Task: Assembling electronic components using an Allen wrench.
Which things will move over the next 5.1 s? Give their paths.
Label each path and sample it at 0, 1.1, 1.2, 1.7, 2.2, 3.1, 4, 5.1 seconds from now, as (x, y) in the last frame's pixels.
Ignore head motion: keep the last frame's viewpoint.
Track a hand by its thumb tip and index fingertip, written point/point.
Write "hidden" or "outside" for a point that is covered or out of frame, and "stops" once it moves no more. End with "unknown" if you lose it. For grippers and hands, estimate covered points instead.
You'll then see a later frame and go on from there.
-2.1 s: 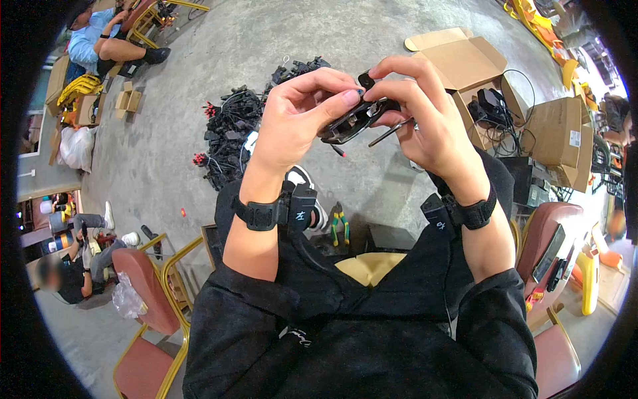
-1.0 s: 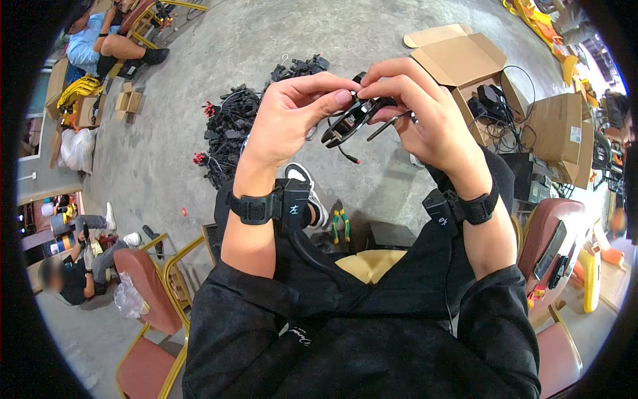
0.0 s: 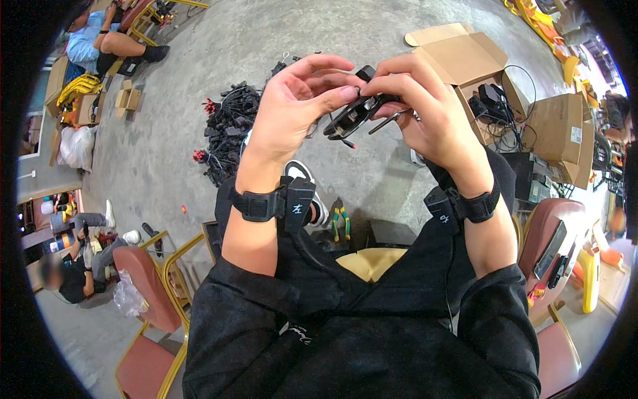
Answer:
black clamp assembly with short cable: (353, 115) (347, 117) (347, 126) (339, 128) (336, 125) (336, 126) (344, 132) (349, 133)
silver Allen wrench: (389, 121) hidden hidden hidden (356, 134) (360, 134) (380, 142) (379, 134)
left hand: (346, 93)/(347, 63) (404, 297)/(507, 118) (391, 187)/outside (285, 256)/(135, 35) unknown
right hand: (387, 106)/(371, 90) (379, 111)/(359, 98) (376, 118)/(356, 105) (374, 122)/(352, 112) (366, 120)/(349, 110) (367, 120)/(348, 110) (377, 126)/(360, 115) (388, 125)/(364, 114)

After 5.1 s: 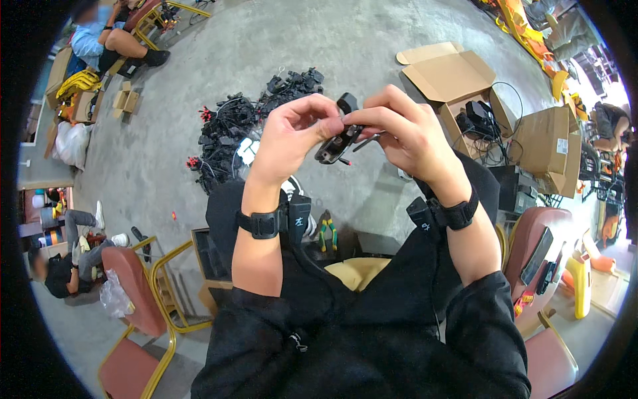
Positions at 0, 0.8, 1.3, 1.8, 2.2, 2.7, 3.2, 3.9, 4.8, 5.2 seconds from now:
black clamp assembly with short cable: (339, 140) (323, 115) (329, 122) (328, 127) (343, 120) (342, 108) (407, 69) (390, 248) (364, 294) (364, 297)
silver Allen wrench: (367, 142) (358, 121) (360, 131) (361, 124) (378, 100) (388, 80) (449, 62) (442, 234) (441, 298) (441, 300)
green and yellow pliers: (327, 230) (327, 230) (327, 230) (327, 230) (327, 230) (324, 231) (336, 168) (305, 350) (360, 320) (361, 321)
left hand: (338, 123)/(339, 119) (304, 105)/(314, 89) (317, 116)/(317, 102) (317, 119)/(313, 103) (299, 110)/(298, 98) (329, 232)/(312, 232) (327, 186)/(332, 180) (317, 252)/(319, 220) (368, 254)/(359, 226) (364, 254)/(357, 231)
right hand: (376, 134)/(353, 122) (340, 116)/(329, 92) (344, 124)/(334, 95) (341, 116)/(340, 116) (354, 108)/(345, 89) (364, 96)/(359, 68) (424, 69)/(420, 44) (402, 245)/(409, 209) (388, 305)/(386, 292) (387, 309)/(383, 294)

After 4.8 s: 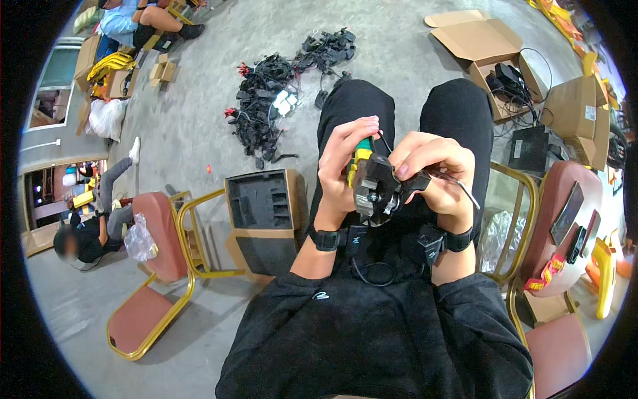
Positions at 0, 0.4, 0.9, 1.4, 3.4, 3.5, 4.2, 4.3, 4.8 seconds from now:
black clamp assembly with short cable: (379, 190) (378, 193) (376, 193) (346, 157) (374, 101) (375, 100) (372, 98) stops
silver Allen wrench: (459, 185) (459, 188) (455, 187) (459, 170) (392, 107) (393, 106) (395, 105) stops
green and yellow pliers: (359, 160) (357, 162) (355, 163) (328, 152) (357, 130) (357, 130) (349, 117) stops
left hand: (386, 159)/(376, 125) (383, 159)/(374, 129) (378, 161)/(371, 134) (361, 144)/(352, 120) (345, 116)/(366, 130) (344, 115)/(366, 129) (350, 117)/(358, 126) (348, 115)/(357, 125) (344, 113)/(355, 123)
right hand: (400, 187)/(398, 173) (399, 191)/(395, 176) (394, 194)/(392, 176) (391, 161)/(398, 115) (393, 116)/(390, 113) (394, 116)/(390, 113) (396, 111)/(393, 107) (398, 107)/(395, 103) (400, 98)/(383, 115)

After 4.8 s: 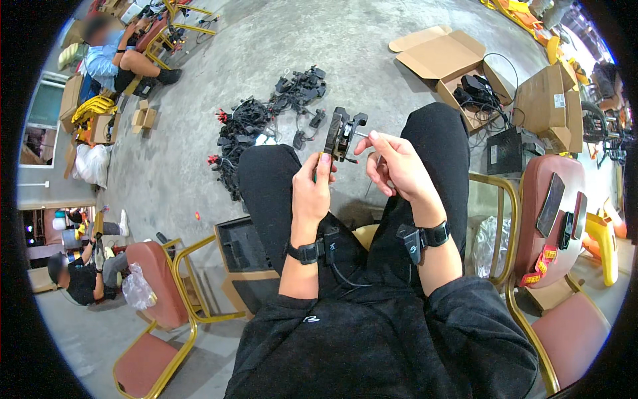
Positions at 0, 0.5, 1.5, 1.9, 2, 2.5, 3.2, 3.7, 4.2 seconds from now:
black clamp assembly with short cable: (344, 135) (341, 134) (344, 133) (341, 134) (336, 132) (341, 133) (339, 137) (334, 136) (330, 136)
silver Allen wrench: (366, 137) (361, 139) (391, 124) (361, 137) (362, 134) (391, 123) (360, 137) stops
right hand: (372, 134)/(358, 153) (361, 147)/(361, 139) (371, 146)/(365, 134) (365, 143)/(354, 153) (364, 140)/(357, 145) (365, 142)/(365, 130) (363, 139)/(350, 152) (361, 137)/(347, 148) (358, 145)/(352, 140)

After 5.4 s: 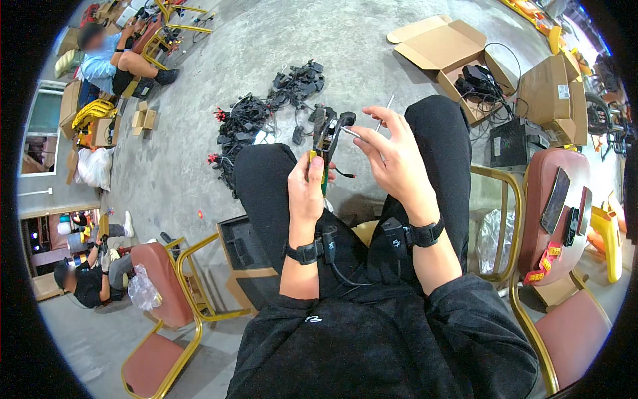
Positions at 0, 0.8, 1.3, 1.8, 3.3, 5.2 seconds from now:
black clamp assembly with short cable: (329, 133) (330, 129) (326, 128) (329, 129) (333, 131) (331, 146)
silver Allen wrench: (380, 124) (356, 137) (359, 126) (374, 127) (377, 129) (361, 143)
left hand: (316, 157)/(328, 157) (312, 154)/(328, 158) (310, 151)/(325, 156) (312, 153)/(327, 158) (314, 153)/(330, 162) (312, 161)/(316, 155)
right hand: (358, 144)/(354, 132) (359, 146)/(352, 127) (365, 135)/(360, 129) (367, 144)/(359, 132) (375, 142)/(357, 130) (366, 150)/(360, 141)

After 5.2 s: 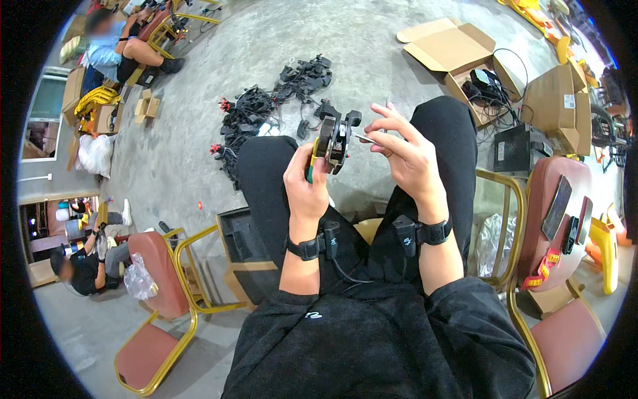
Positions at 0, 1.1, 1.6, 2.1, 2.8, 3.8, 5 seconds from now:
black clamp assembly with short cable: (339, 141) (344, 139) (337, 130) (337, 130) (338, 129) (336, 132) (302, 147)
silver Allen wrench: (370, 140) (386, 169) (367, 135) (366, 133) (367, 129) (364, 128) (373, 162)
green and yellow pliers: (317, 152) (320, 153) (323, 152) (327, 158) (321, 148) (327, 156) (309, 176)
left hand: (319, 155)/(323, 149) (326, 158)/(321, 147) (314, 150)/(329, 150) (314, 151)/(334, 149) (320, 149)/(329, 152) (319, 149)/(334, 152) (286, 164)/(310, 154)
right hand: (374, 146)/(369, 137) (380, 132)/(366, 150) (370, 144)/(364, 137) (373, 143)/(367, 131) (374, 132)/(368, 129) (370, 141)/(365, 129) (371, 179)/(362, 173)

